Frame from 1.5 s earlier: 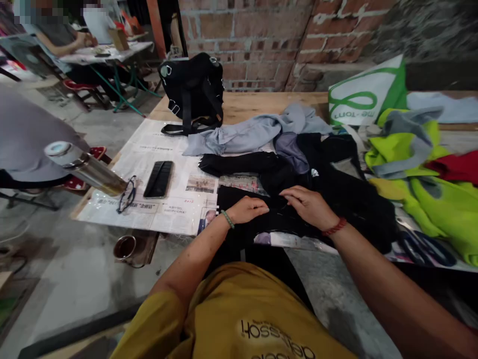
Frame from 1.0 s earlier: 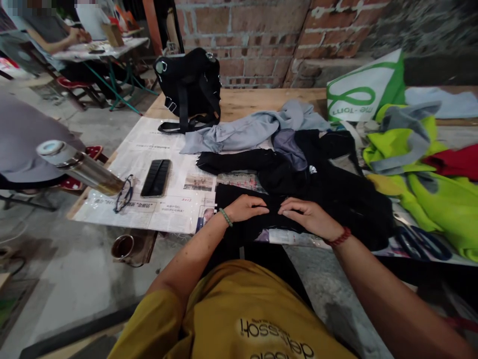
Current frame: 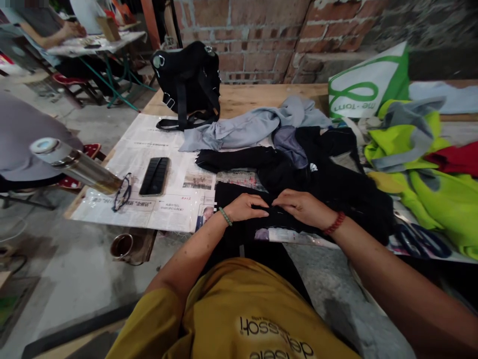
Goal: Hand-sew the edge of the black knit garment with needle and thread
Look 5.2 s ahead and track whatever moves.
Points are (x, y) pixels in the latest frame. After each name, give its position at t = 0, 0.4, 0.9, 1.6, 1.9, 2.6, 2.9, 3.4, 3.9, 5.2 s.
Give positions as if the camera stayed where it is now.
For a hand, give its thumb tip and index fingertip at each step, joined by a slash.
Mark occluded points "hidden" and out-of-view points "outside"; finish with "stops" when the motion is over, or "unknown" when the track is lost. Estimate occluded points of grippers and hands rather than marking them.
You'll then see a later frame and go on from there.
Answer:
right hand: (283, 205)/(270, 206) (280, 205)/(269, 208) (277, 204)/(267, 206) (265, 197)/(272, 203) (266, 200)/(272, 207) (268, 199)/(276, 207) (268, 200)/(274, 209) (282, 219)/(279, 230) (275, 214)/(275, 225) (268, 215)/(273, 228)

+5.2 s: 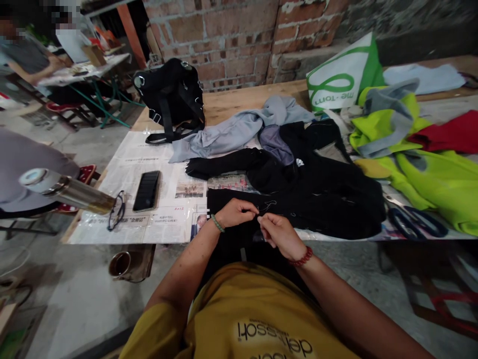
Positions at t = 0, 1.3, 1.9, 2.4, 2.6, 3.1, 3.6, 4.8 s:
sewing needle with thread: (258, 214) (262, 214) (267, 210) (259, 214) (263, 212) (256, 208) stops
right hand: (257, 216)/(264, 229) (261, 218)/(270, 230) (270, 209)/(270, 218) (259, 216)/(264, 224) (263, 212)/(264, 218) (262, 213)/(257, 208) (262, 210)/(255, 207) (261, 209)/(258, 208)

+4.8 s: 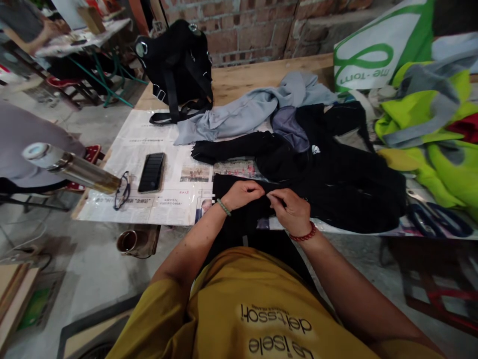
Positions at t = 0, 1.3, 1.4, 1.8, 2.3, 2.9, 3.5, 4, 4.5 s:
sewing needle with thread: (267, 194) (268, 190) (267, 191) (272, 192) (269, 189) (285, 160) (333, 123) (293, 167) (289, 176)
left hand: (263, 192)/(264, 196) (263, 193)/(264, 196) (263, 191)/(265, 193) (272, 202)/(269, 196) (265, 196)/(263, 201) (266, 196)/(266, 195) (265, 196)/(265, 196) (265, 196)/(265, 196) (253, 207)/(252, 204)
right hand: (270, 196)/(267, 196) (270, 193)/(269, 194) (268, 191)/(269, 193) (274, 189)/(275, 191) (274, 188)/(274, 191) (281, 166)/(282, 166) (335, 119)/(341, 118) (290, 166)/(292, 166) (289, 179)/(287, 178)

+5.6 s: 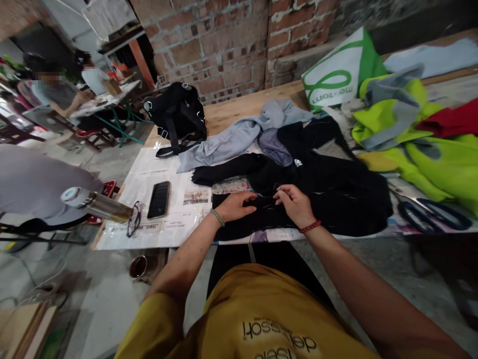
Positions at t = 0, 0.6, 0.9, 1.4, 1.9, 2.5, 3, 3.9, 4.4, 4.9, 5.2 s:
sewing needle with thread: (278, 190) (280, 189) (283, 190) (257, 215) stops
left hand: (254, 209)/(258, 198) (254, 212)/(254, 210) (251, 213)/(253, 205) (251, 211)/(255, 210) (253, 211)/(254, 211) (254, 212)/(255, 213) (255, 216)/(256, 217) (251, 209)/(253, 208) (252, 209)/(254, 210) (254, 212)/(257, 214) (255, 217)/(256, 210)
right hand: (279, 191)/(277, 191) (281, 189)/(280, 189) (285, 189)/(284, 188) (260, 220)/(258, 224) (260, 219)/(258, 223) (259, 218)/(257, 220) (259, 217)/(258, 217) stops

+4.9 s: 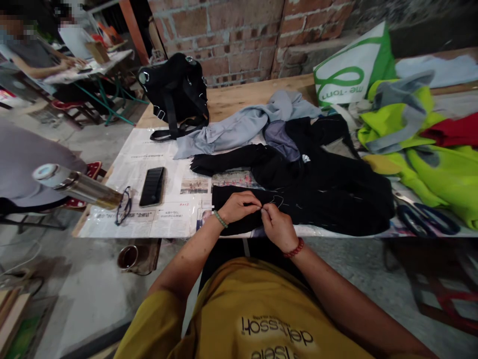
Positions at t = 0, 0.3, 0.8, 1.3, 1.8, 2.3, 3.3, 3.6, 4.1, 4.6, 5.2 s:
sewing needle with thread: (261, 206) (262, 206) (261, 208) (260, 200) (259, 192) (261, 193) stops
left hand: (261, 206)/(262, 209) (260, 211)/(261, 204) (257, 203)/(259, 202) (259, 205)/(261, 204) (259, 207)/(261, 198) (258, 207)/(252, 208) (259, 210)/(250, 208) (258, 207)/(255, 202) (253, 199)/(248, 207) (256, 201)/(251, 207) (255, 206)/(254, 203)
right hand: (263, 210)/(260, 211) (264, 210)/(260, 210) (263, 211)/(262, 219) (287, 190)/(282, 187) (262, 193)/(260, 198) stops

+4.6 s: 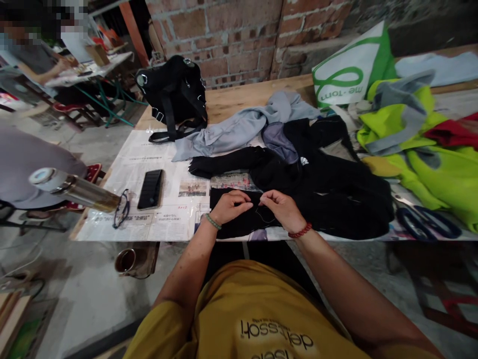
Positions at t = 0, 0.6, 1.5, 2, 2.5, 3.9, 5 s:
sewing needle with thread: (260, 196) (261, 197) (261, 196) (261, 196) (259, 202) (254, 206) (255, 202)
right hand: (261, 197)/(261, 201) (261, 198)/(261, 201) (262, 198)/(261, 202) (262, 198)/(261, 202) (260, 201)/(260, 204) (257, 207)/(254, 207) (257, 200)/(255, 201)

